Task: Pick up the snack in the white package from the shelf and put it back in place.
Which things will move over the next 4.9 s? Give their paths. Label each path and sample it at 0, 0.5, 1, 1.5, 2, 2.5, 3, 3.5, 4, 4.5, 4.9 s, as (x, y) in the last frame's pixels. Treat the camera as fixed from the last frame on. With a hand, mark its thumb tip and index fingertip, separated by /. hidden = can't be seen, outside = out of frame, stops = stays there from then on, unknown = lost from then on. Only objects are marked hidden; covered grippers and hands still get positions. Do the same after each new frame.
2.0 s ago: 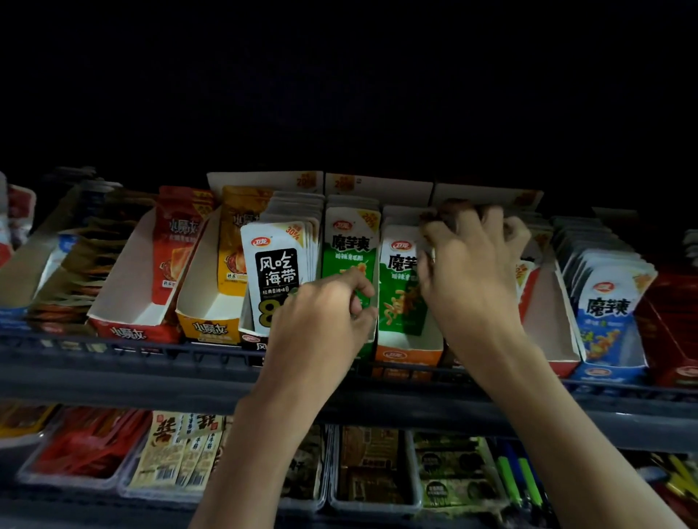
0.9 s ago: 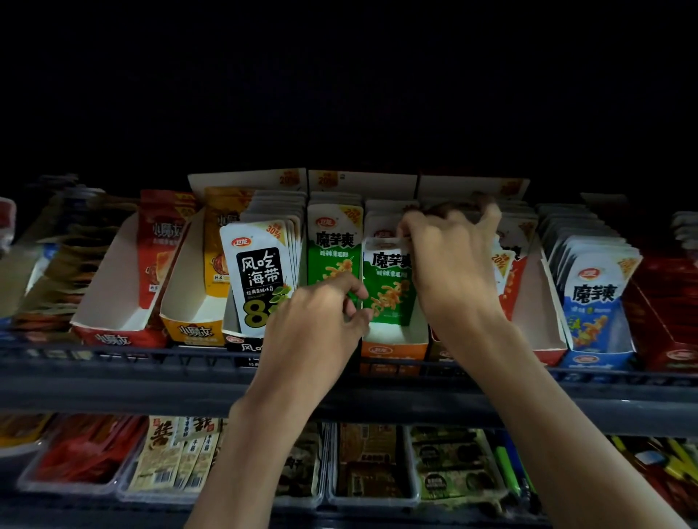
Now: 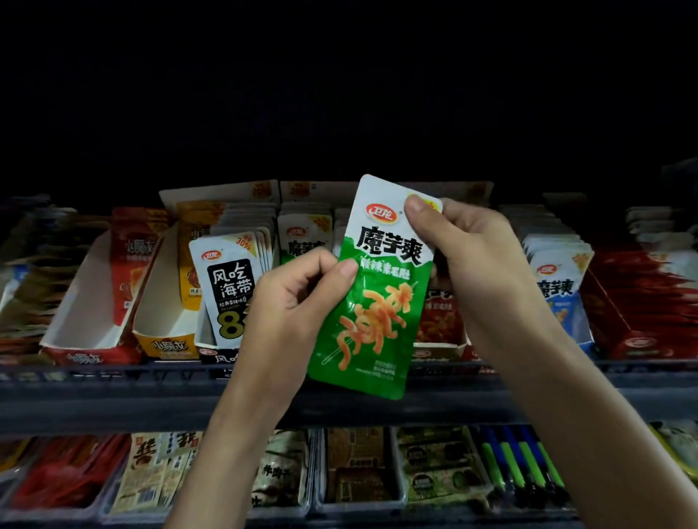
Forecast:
green and white konjac snack packet: (376, 286) (371, 280) (306, 231) (299, 277) (297, 271) (299, 271) (306, 267) stops
blue and white konjac snack packet: (326, 288) (326, 288) (326, 288) (326, 288) (326, 288) (326, 288) (326, 288) (326, 288) (332, 280) (326, 266) (425, 278)
left hand: (355, 265)/(345, 311) (343, 266)/(339, 304) (245, 263)/(244, 265) (265, 317)/(258, 302) (264, 313)/(257, 293) (259, 317)/(260, 295) (327, 308)/(321, 293) (345, 320)/(339, 302) (344, 322)/(337, 303) (343, 284)/(327, 261) (379, 272)/(366, 313)
right hand: (412, 205)/(394, 226) (396, 215)/(383, 231) (331, 201)/(328, 201) (309, 240)/(318, 241) (329, 267)/(306, 221) (316, 276)/(300, 238) (379, 253)/(379, 228) (381, 255)/(376, 227) (381, 262)/(376, 239) (373, 222)/(373, 217) (442, 194)/(445, 184)

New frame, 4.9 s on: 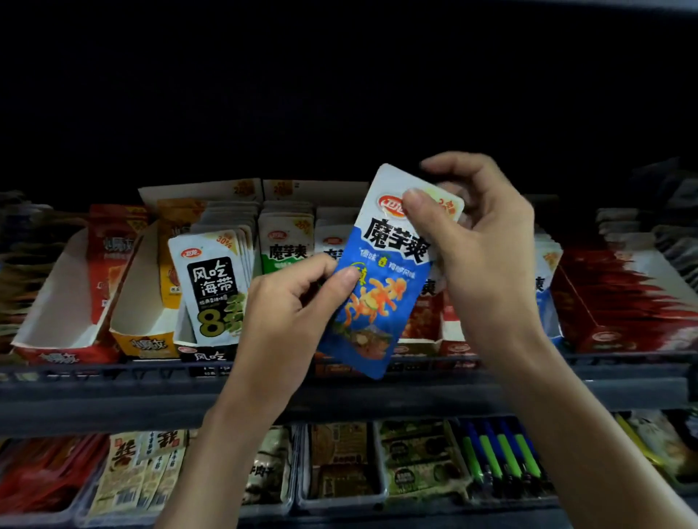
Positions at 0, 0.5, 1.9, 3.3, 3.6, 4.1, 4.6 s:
blue and white konjac snack packet: (384, 273) (472, 290) (543, 290) hidden (534, 303) stops
blue and white konjac snack packet: (333, 249) (333, 249) (333, 249) (333, 249) (333, 249) (333, 249) (343, 286)
left hand: (355, 270)/(342, 309) (453, 285)/(426, 323) (519, 338)/(518, 322) (443, 285)/(450, 280) (306, 284)/(321, 278) (306, 293)/(306, 289) (324, 291)/(305, 264)
right hand: (415, 194)/(418, 184) (486, 215)/(471, 240) (533, 279)/(561, 242) (497, 242)/(492, 233) (359, 274)/(352, 247) (333, 268)/(330, 234) (355, 241)/(353, 242)

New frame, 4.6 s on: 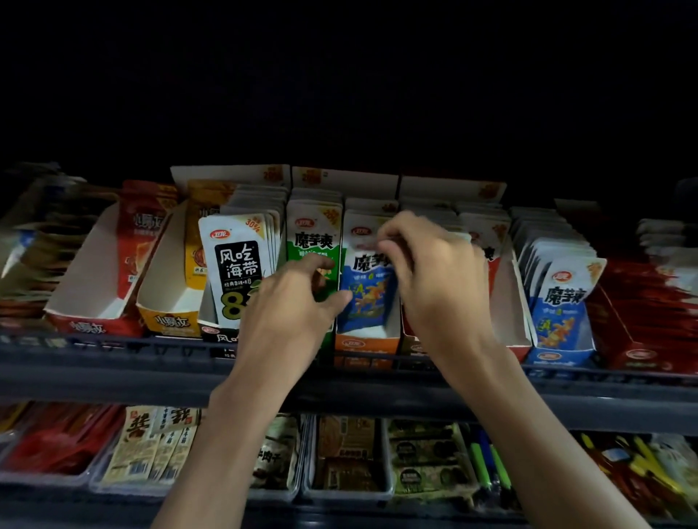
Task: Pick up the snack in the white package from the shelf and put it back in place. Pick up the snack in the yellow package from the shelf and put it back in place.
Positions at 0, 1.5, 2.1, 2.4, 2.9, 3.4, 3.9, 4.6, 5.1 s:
blue and white konjac snack packet: (369, 279) (549, 257) (596, 268) (549, 299) (546, 303) (557, 306) (571, 307) stops
left hand: (350, 282)/(332, 254) (513, 298)/(502, 314) (566, 349)/(574, 325) (563, 355)/(559, 333) (563, 357)/(556, 335) (562, 347)/(561, 335) (391, 275)/(419, 274) (321, 288)/(334, 283) (337, 289)/(335, 274)
right hand: (388, 233)/(385, 234) (588, 223)/(584, 234) (642, 236)/(632, 230) (564, 289)/(571, 273) (563, 286)/(576, 294) (584, 265)/(626, 258) (474, 251)/(463, 242) (354, 256)/(359, 214) (374, 255)/(372, 254)

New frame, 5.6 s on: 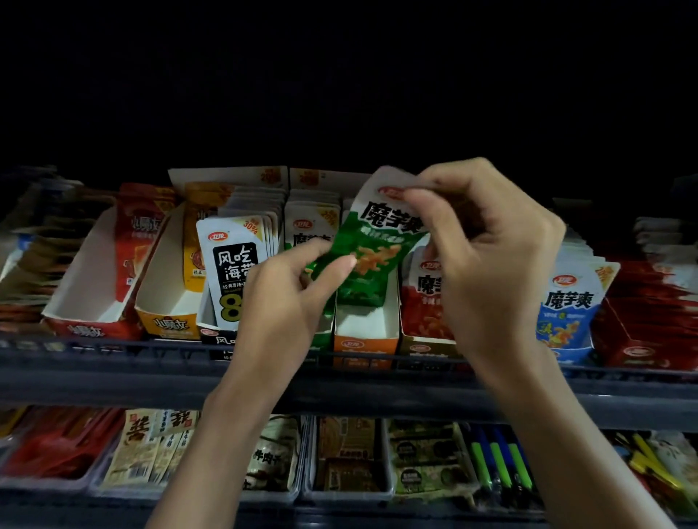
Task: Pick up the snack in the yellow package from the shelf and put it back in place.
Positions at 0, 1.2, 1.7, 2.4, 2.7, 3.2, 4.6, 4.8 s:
green and white konjac snack packet: (376, 229) (376, 265) (332, 210) (300, 266) (293, 265) (298, 261) (305, 261) (305, 261)
green and white konjac snack packet: (363, 285) (363, 285) (363, 285) (363, 285) (363, 285) (363, 285) (352, 265) (354, 237)
left hand: (354, 263)/(361, 259) (366, 285)/(376, 289) (269, 258)/(268, 259) (268, 301)/(263, 284) (266, 300)/(263, 281) (268, 301)/(262, 282) (330, 294)/(323, 281) (339, 272)/(326, 252)
right hand: (424, 181)/(418, 188) (392, 225)/(385, 228) (359, 188)/(354, 188) (322, 245)/(324, 209) (318, 239)/(309, 222) (320, 259)/(309, 231) (371, 244)/(359, 235) (384, 194)/(377, 187)

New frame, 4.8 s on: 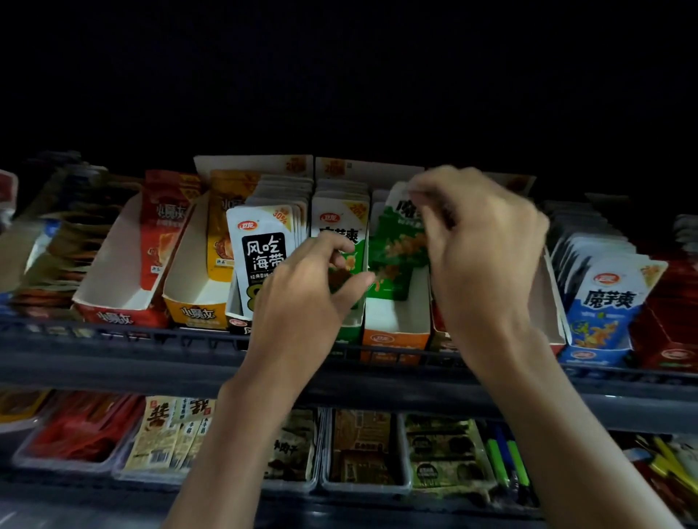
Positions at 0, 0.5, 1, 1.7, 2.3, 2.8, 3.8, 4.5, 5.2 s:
green and white konjac snack packet: (401, 229) (471, 242) (448, 243) (377, 210) (330, 262) (330, 255) (337, 248) stops
green and white konjac snack packet: (389, 279) (389, 279) (389, 279) (389, 279) hidden hidden (386, 253) (446, 215) (450, 291)
left hand: (375, 266)/(360, 245) (429, 259)/(416, 297) (410, 247)/(401, 285) (296, 209)/(315, 222) (297, 293)/(295, 278) (299, 294)/(294, 279) (348, 278)/(349, 265) (380, 237)/(385, 234) (437, 252)/(411, 292)
right hand: (430, 185)/(421, 178) (487, 173)/(529, 123) (465, 209)/(456, 227) (405, 182)/(403, 183) (343, 227)/(347, 228) (354, 248)/(360, 195) (409, 249)/(402, 210) (476, 155)/(474, 148) (469, 210)/(478, 239)

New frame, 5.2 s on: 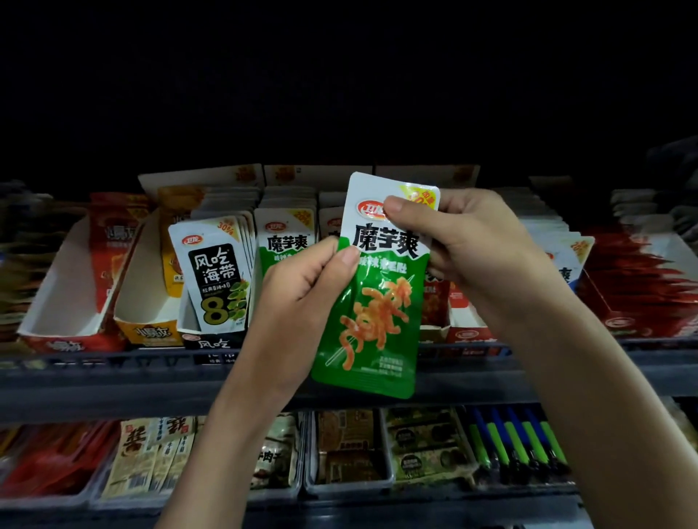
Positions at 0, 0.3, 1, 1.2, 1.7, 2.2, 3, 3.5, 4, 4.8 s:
green and white konjac snack packet: (377, 285) (365, 279) (278, 238) (278, 270) (288, 266) (285, 266) (286, 270) (284, 270) (280, 266) (279, 264)
left hand: (358, 248)/(346, 290) (343, 243)/(346, 278) (242, 260)/(237, 265) (256, 288)/(244, 280) (246, 302)/(243, 288) (248, 302)/(243, 282) (263, 301)/(245, 268) (246, 304)/(241, 275) (244, 305)/(243, 276) (270, 267)/(259, 249)
right hand: (389, 205)/(396, 232) (378, 209)/(373, 230) (298, 215)/(293, 222) (285, 236)/(284, 238) (294, 247)/(315, 220) (292, 253)/(316, 203) (296, 265)/(289, 241) (300, 281)/(286, 247) (308, 268)/(296, 225) (308, 250)/(306, 231)

